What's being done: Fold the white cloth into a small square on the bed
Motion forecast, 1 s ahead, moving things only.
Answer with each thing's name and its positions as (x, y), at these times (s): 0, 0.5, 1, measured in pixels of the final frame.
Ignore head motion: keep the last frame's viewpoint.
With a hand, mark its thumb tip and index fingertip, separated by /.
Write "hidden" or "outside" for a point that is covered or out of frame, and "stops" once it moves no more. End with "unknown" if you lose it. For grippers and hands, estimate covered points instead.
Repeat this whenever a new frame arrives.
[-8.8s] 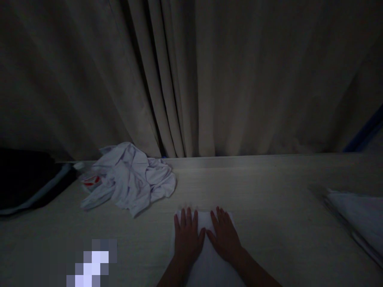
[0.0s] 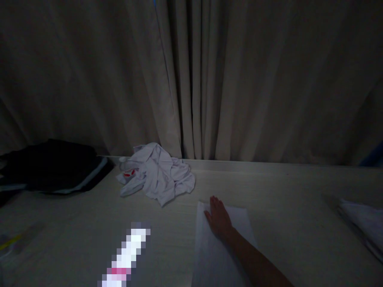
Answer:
right hand: (206, 212)/(212, 200) (227, 216)/(233, 205) (234, 232)/(238, 217)

